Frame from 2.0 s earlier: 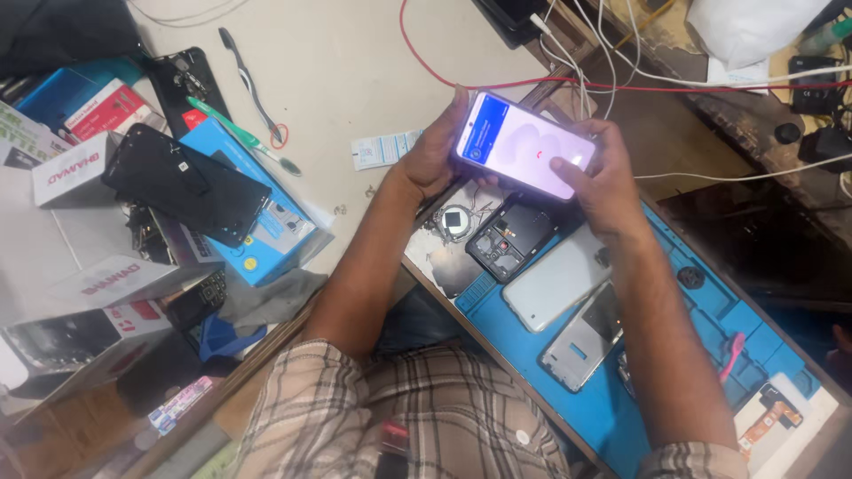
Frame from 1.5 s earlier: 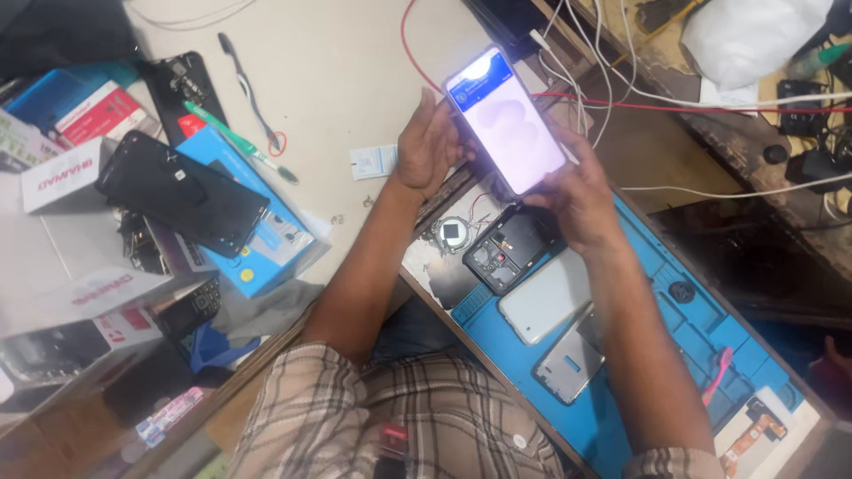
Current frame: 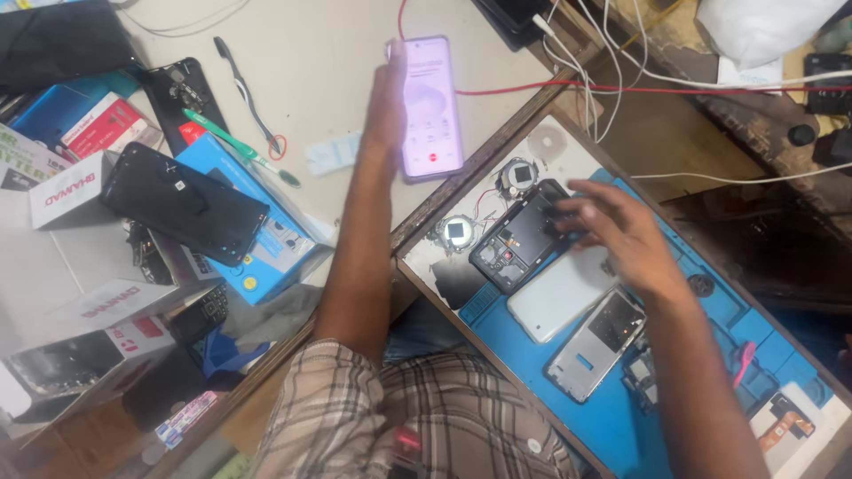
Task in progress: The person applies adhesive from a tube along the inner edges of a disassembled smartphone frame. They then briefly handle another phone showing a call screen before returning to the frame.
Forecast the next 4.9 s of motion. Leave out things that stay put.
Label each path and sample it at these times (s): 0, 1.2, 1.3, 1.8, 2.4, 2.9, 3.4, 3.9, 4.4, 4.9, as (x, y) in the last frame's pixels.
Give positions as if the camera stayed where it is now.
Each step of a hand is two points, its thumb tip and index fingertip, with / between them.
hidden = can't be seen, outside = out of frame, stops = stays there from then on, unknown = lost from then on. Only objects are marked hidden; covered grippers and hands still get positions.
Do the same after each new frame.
smartphone with lit call screen: (430, 106) (437, 112) (438, 113) (436, 122) (440, 127) (427, 131) stops
left hand: (397, 21)/(438, 53) (464, 109)/(417, 79) (466, 107)/(418, 75) (465, 109)/(416, 84) (472, 113)/(422, 74) (517, 163)/(481, 78) (606, 356)/(618, 271) (571, 302)/(616, 291) (513, 392)/(539, 345) (482, 465)/(525, 429)
right hand: (580, 203)/(566, 180) (639, 310)/(631, 279) (654, 319)/(648, 287) (719, 395)/(711, 362) (727, 422)/(722, 392) (711, 441)/(751, 419) (690, 411)/(723, 394) (565, 320)/(591, 257) (584, 293)/(579, 233) (689, 380)/(726, 350)

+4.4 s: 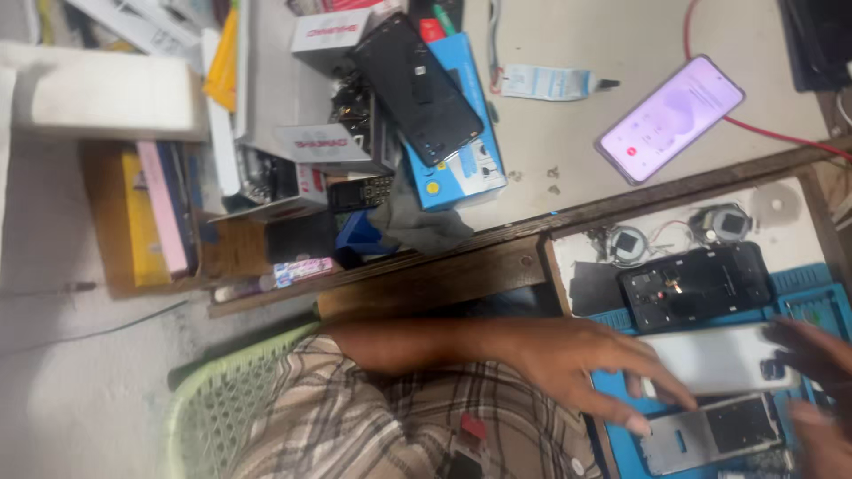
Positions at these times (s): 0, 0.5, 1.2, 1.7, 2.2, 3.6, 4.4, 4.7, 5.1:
grey and black smartphone frame: (710, 434) (710, 434) (710, 434) (710, 434) (710, 434) (710, 434) (710, 434) (685, 448) outside
left hand: (633, 430)/(674, 403) (547, 472)/(603, 467) (659, 427)/(748, 382) (671, 414)/(759, 374) (670, 417)/(751, 359) outside (650, 445)/(745, 419) (660, 451)/(756, 430) outside
right hand: (751, 383)/(783, 321) outside outside outside outside outside outside outside outside

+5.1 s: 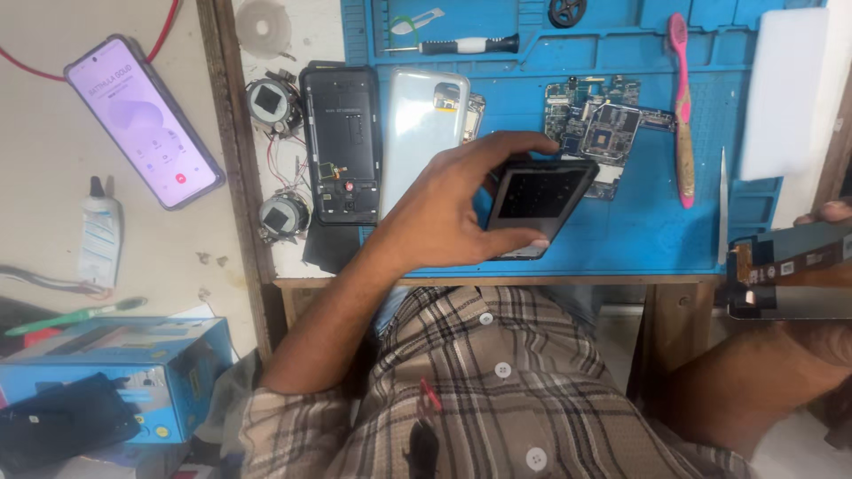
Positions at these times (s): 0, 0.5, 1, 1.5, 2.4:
grey and black smartphone frame: (537, 208) (548, 222) (498, 176) (365, 70) (368, 67)
display panel with orange flex cable: (795, 271) (836, 272) (849, 288) (793, 247) (550, 118)
left hand: (541, 249)/(548, 148) (550, 279)/(577, 182) (432, 124)/(537, 100) (280, 28)/outside (321, 62)/outside
right hand: outside/(846, 232) outside outside (839, 298)/outside (491, 188)/(570, 60)

